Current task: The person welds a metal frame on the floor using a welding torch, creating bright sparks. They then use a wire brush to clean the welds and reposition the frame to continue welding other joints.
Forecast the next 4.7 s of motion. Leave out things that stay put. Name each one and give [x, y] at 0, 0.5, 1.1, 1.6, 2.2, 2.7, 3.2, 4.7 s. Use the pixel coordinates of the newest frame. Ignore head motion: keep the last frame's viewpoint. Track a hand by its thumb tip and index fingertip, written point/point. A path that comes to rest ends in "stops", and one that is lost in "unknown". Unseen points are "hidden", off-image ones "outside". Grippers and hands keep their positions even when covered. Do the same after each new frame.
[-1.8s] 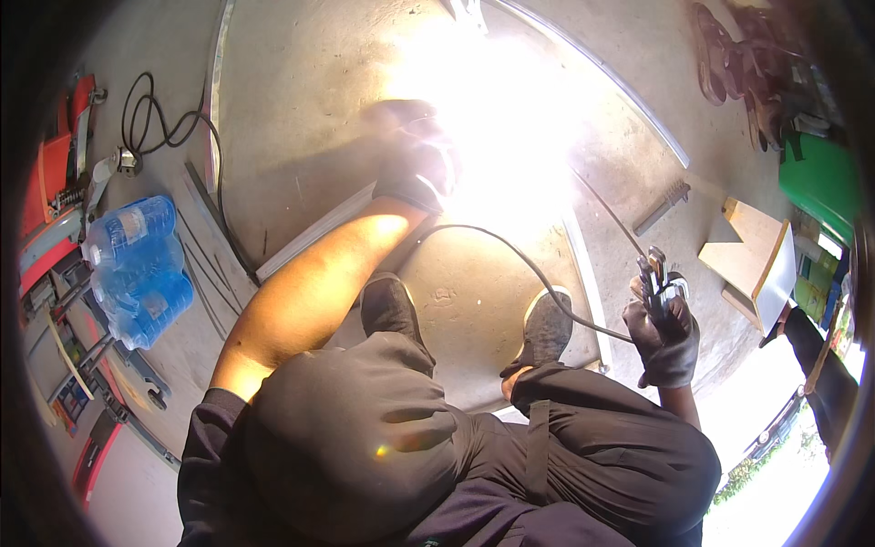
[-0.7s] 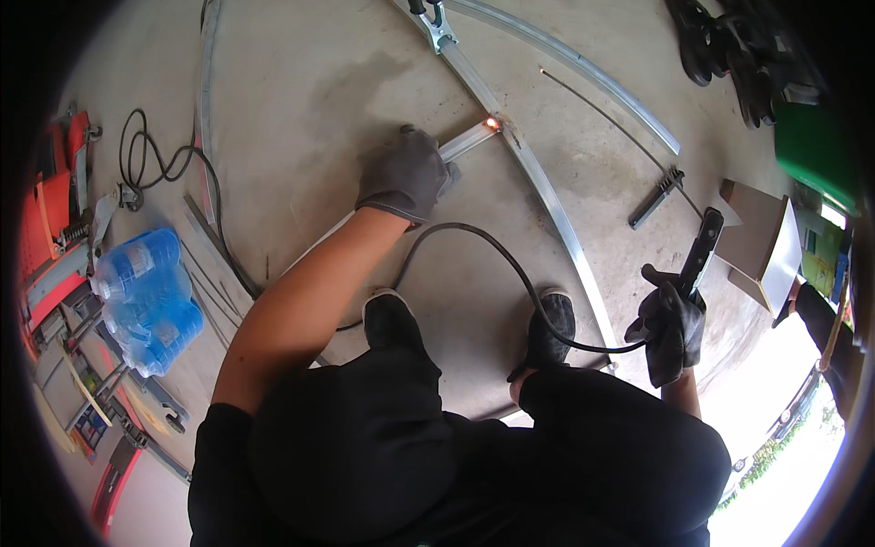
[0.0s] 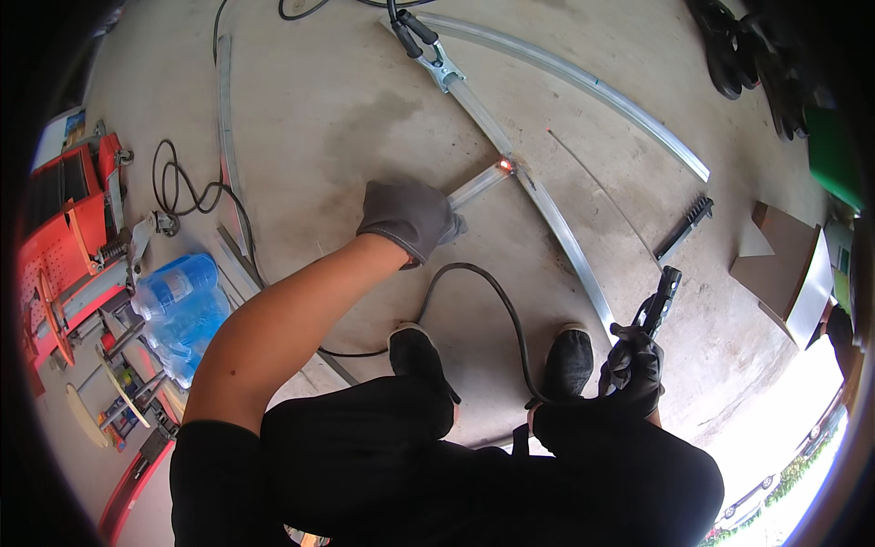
black welding electrode holder with rod: [659, 301] [648, 301] [648, 306] [652, 306] [646, 307] [646, 306] [647, 308] [719, 310]
right hand: [646, 333]/[612, 329] [634, 336]/[610, 330] [630, 338]/[606, 336] [630, 339]/[605, 336] [631, 339]/[604, 336] [632, 342]/[605, 338] [635, 345]/[605, 338] [674, 326]/[661, 315]

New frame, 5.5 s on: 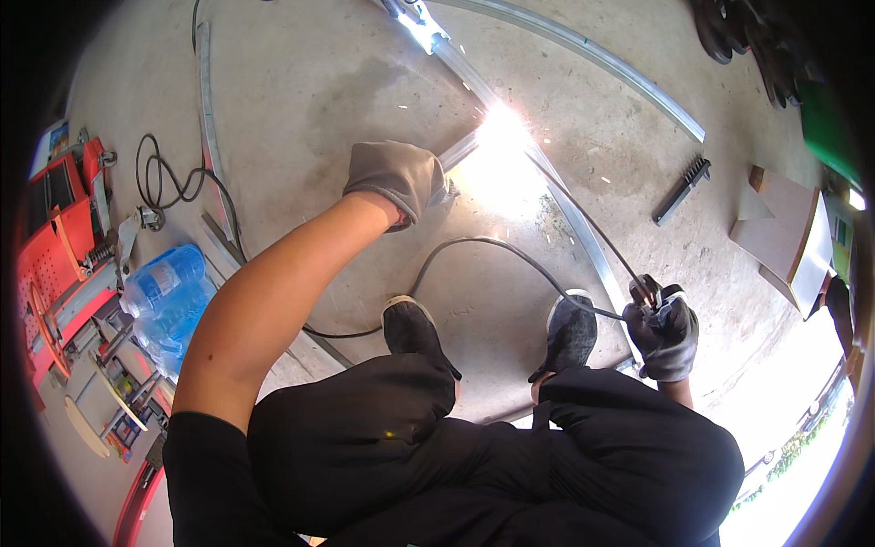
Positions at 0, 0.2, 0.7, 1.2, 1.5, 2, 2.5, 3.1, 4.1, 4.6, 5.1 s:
black welding electrode holder with rod: [654, 301] [640, 309] [726, 283] [615, 299] [617, 322] [650, 298] [647, 298] [650, 296] [650, 290] [668, 294] [658, 287]
right hand: [634, 305]/[644, 289] [636, 301]/[650, 296] [677, 303]/[681, 276] [635, 284]/[646, 269] [640, 308]/[650, 295] [628, 317]/[642, 301] [626, 318]/[642, 304] [628, 317]/[644, 299] [628, 312]/[644, 295] stops

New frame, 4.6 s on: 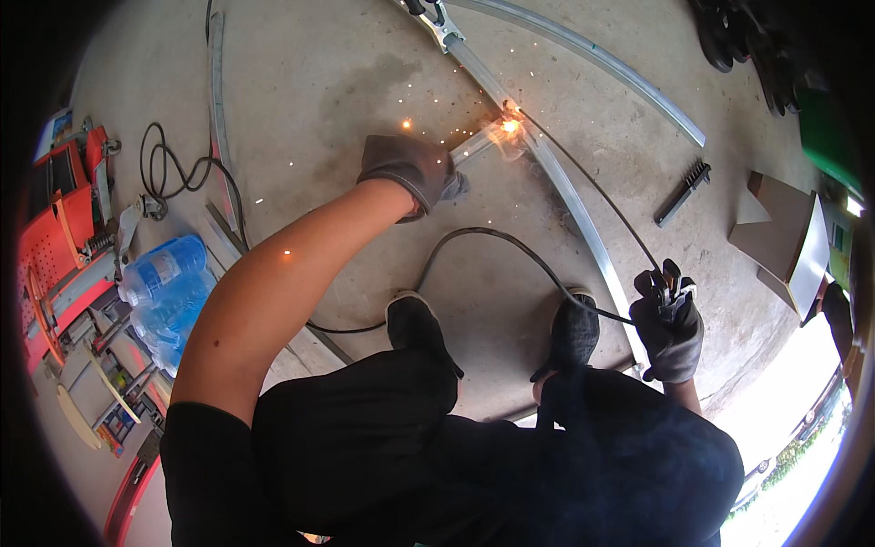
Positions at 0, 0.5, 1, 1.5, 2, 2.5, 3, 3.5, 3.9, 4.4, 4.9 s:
black welding electrode holder with rod: [669, 290] [658, 283] [673, 284] [662, 278] [654, 270] [671, 267] [657, 267] [669, 269] [662, 266] [665, 275] [661, 269]
right hand: [635, 305]/[647, 288] [629, 307]/[642, 288] [641, 305]/[656, 267] [635, 302]/[644, 267] [631, 297]/[637, 266] [638, 294]/[640, 268] [628, 298]/[631, 275] [636, 296]/[643, 261] [632, 295]/[635, 267] stops

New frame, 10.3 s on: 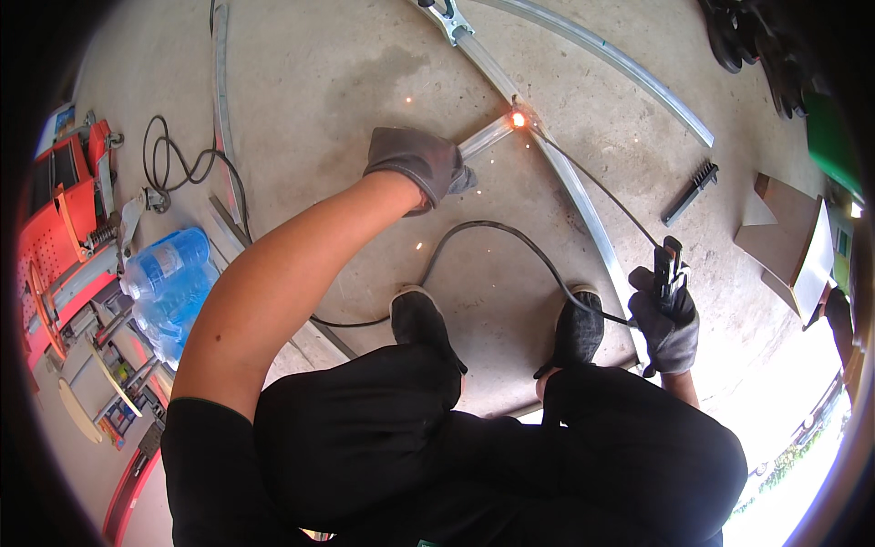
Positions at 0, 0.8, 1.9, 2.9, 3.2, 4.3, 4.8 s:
black welding electrode holder with rod: [670, 271] [677, 272] [678, 268] [678, 268] [668, 265] [669, 267] [652, 277]

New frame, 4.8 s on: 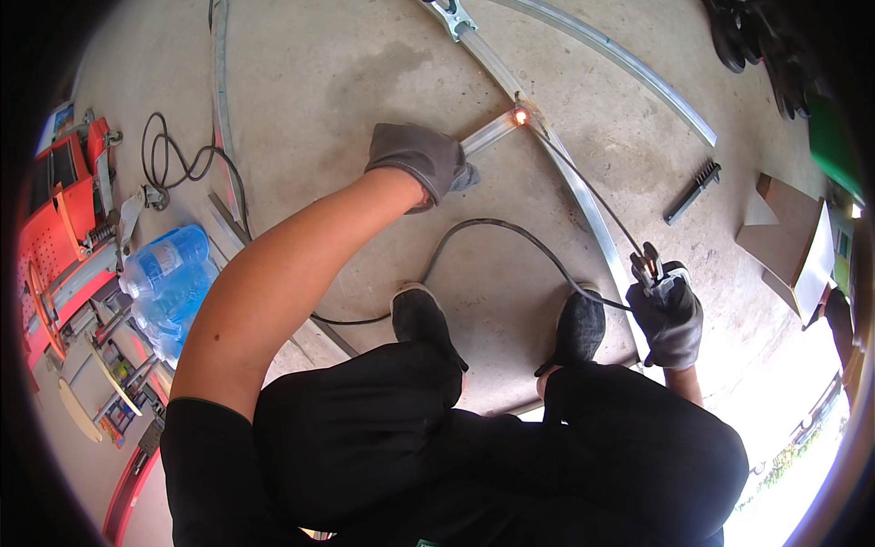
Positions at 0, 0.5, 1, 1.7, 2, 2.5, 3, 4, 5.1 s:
black welding electrode holder with rod: [652, 275] [678, 252] [679, 245] [689, 252] [684, 248] [675, 244] [691, 251] [671, 252] [672, 244]
left hand: [467, 171]/[438, 164] [468, 175]/[439, 165] [468, 175]/[440, 163] [459, 174]/[434, 165] [463, 171]/[436, 162] [468, 175]/[440, 165] [450, 168]/[432, 163] [463, 172]/[436, 165] [465, 176]/[434, 165]
right hand: [644, 290]/[647, 265] [642, 288]/[635, 275] [641, 280]/[633, 267] [645, 284]/[640, 269] [643, 282]/[637, 268] [639, 279]/[632, 265] [646, 281]/[642, 266] [634, 284]/[635, 268] [635, 277]/[629, 264]

